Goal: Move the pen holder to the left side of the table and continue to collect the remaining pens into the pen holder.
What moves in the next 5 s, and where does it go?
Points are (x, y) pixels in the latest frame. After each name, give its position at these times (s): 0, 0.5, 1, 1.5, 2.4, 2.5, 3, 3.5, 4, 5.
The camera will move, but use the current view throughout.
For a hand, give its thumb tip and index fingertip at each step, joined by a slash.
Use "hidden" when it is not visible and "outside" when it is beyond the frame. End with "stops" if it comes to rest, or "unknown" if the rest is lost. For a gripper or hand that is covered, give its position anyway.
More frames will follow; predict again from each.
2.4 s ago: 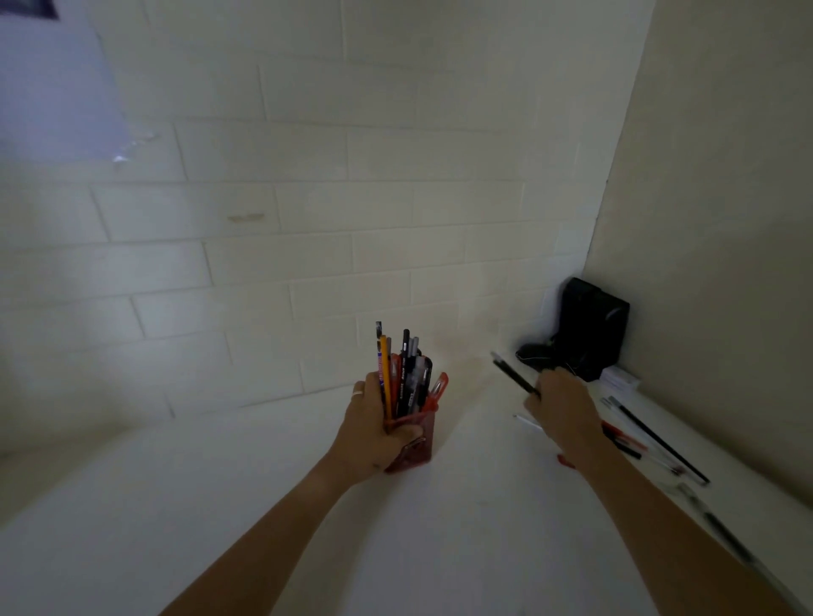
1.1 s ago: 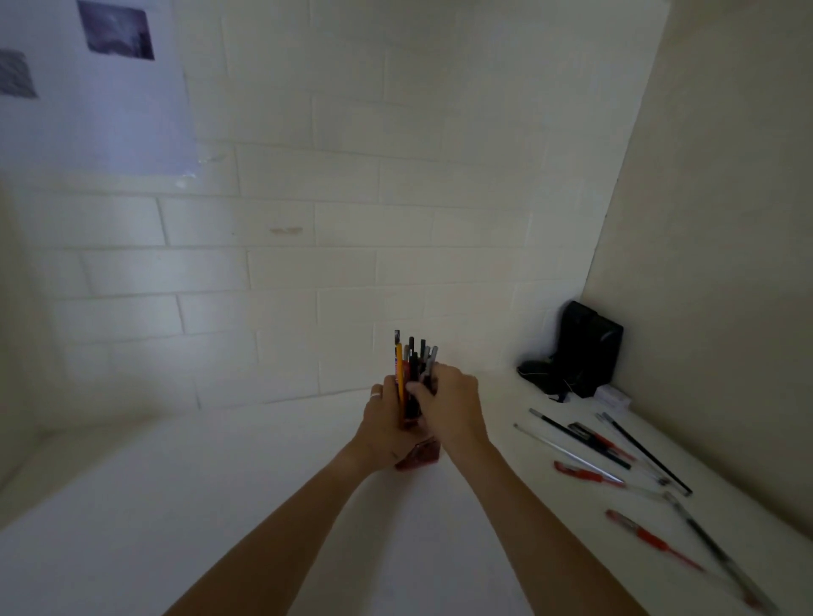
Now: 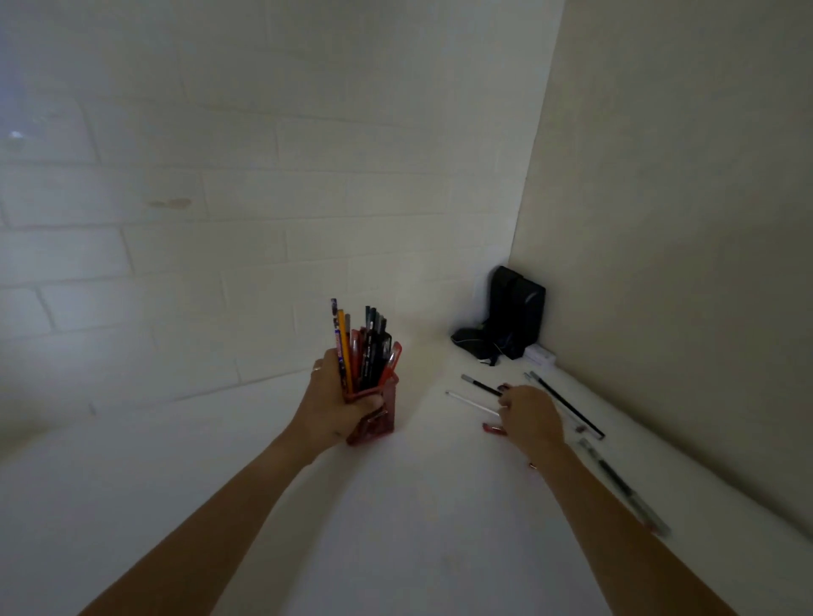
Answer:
red pen holder: (372, 413) (397, 433) (396, 432) (398, 434) (397, 434) (397, 435) (397, 434) (396, 437) (397, 437) (403, 429)
white pencil: (475, 404) (503, 414) (497, 433) (458, 330) (374, 386) (375, 383) (373, 383) (365, 388) (385, 386) (392, 376)
red gel pen: (495, 429) (495, 429) (499, 436) (427, 337) hidden hidden hidden hidden hidden hidden
red gel pen: (532, 466) (532, 466) (532, 466) (532, 466) (532, 466) (532, 466) (484, 416) (430, 360) (415, 383) hidden
left hand: (379, 404)/(360, 366) (404, 423)/(389, 379) (403, 423)/(389, 380) (406, 424)/(385, 389) (404, 431)/(382, 377) (402, 424)/(378, 376) (401, 423)/(375, 380) (408, 425)/(374, 379) (390, 424)/(371, 387) (397, 416)/(379, 382)
right hand: (503, 408)/(504, 407) (522, 415)/(519, 414) (512, 425)/(509, 420) (421, 349)/(416, 350) (434, 381)/(433, 390) (468, 393)/(468, 397) (539, 461)/(543, 459) (474, 317)/(474, 313) (421, 379)/(417, 361) (522, 402)/(525, 395)

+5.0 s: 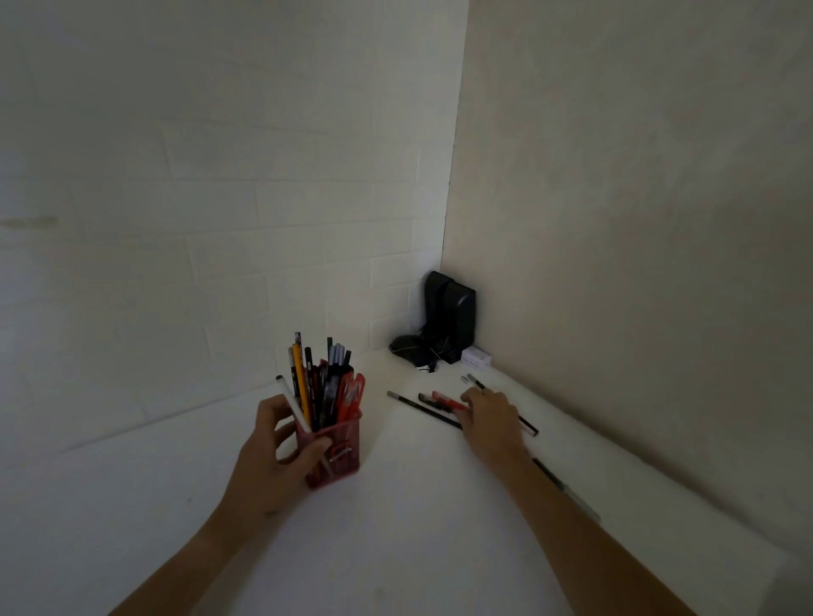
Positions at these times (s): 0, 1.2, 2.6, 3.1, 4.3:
red pen holder: (332, 453) (330, 454) (313, 470) (326, 458) (330, 452)
red and black pair of pens: (448, 404) (276, 386) hidden hidden hidden
right hand: (460, 407)/(463, 399) (331, 375)/(331, 379) (282, 361)/(289, 358) (280, 406)/(356, 322) (388, 384)/(387, 397)

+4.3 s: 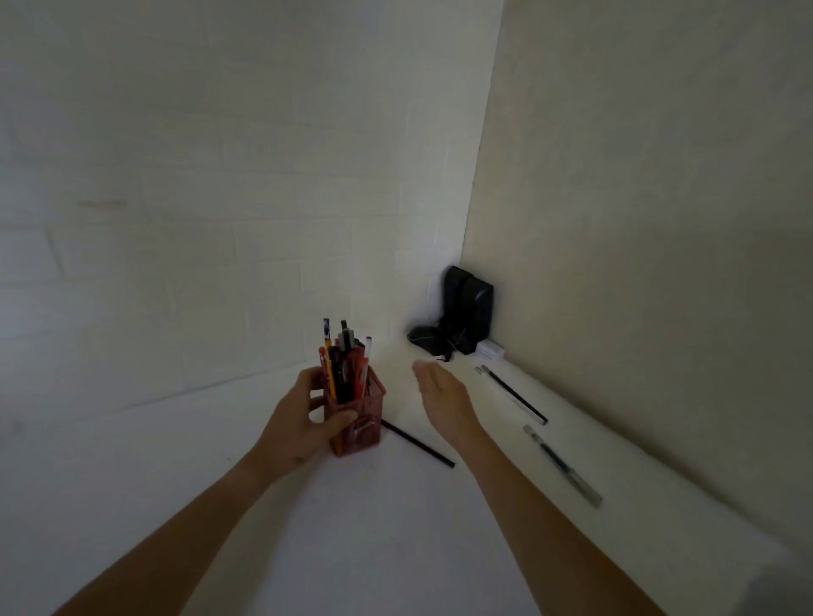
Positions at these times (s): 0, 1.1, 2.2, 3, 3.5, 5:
black pencil: (418, 443) (515, 377) (411, 316) (328, 348) (299, 372) hidden
black pencil: (514, 394) (519, 375) (415, 315) (379, 322) (349, 353) hidden
clear black gel pen: (563, 466) (563, 466) (563, 466) (563, 466) (563, 466) (536, 436)
right hand: (410, 365)/(407, 378) (517, 387)/(523, 384) (407, 322)/(404, 326) (378, 339)/(376, 348) (359, 352)/(370, 357) (546, 428)/(556, 432)

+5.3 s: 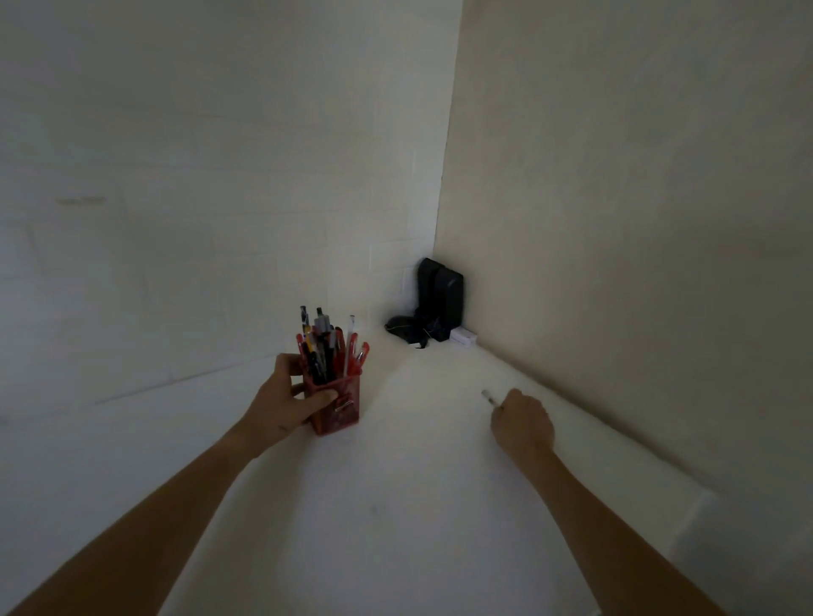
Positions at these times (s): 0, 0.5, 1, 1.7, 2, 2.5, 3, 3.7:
red pen holder: (334, 404) (335, 403) (335, 403) (332, 409) (331, 410) (332, 409) (324, 409) (252, 385)
clear black gel pen: (493, 401) (356, 349) (339, 331) hidden hidden hidden hidden hidden
left hand: (335, 392)/(313, 367) (335, 393)/(311, 367) (333, 393)/(311, 365) (332, 389)/(312, 366) (332, 392)/(312, 368) (333, 391)/(321, 352) (324, 393)/(315, 350) (251, 377)/(238, 342)
right hand: (503, 403)/(509, 407) (376, 360)/(358, 343) (355, 322)/(360, 311) (283, 359)/(344, 297) (304, 349)/(325, 332) (299, 347)/(318, 337) (296, 374)/(326, 344) (230, 373)/(261, 354)

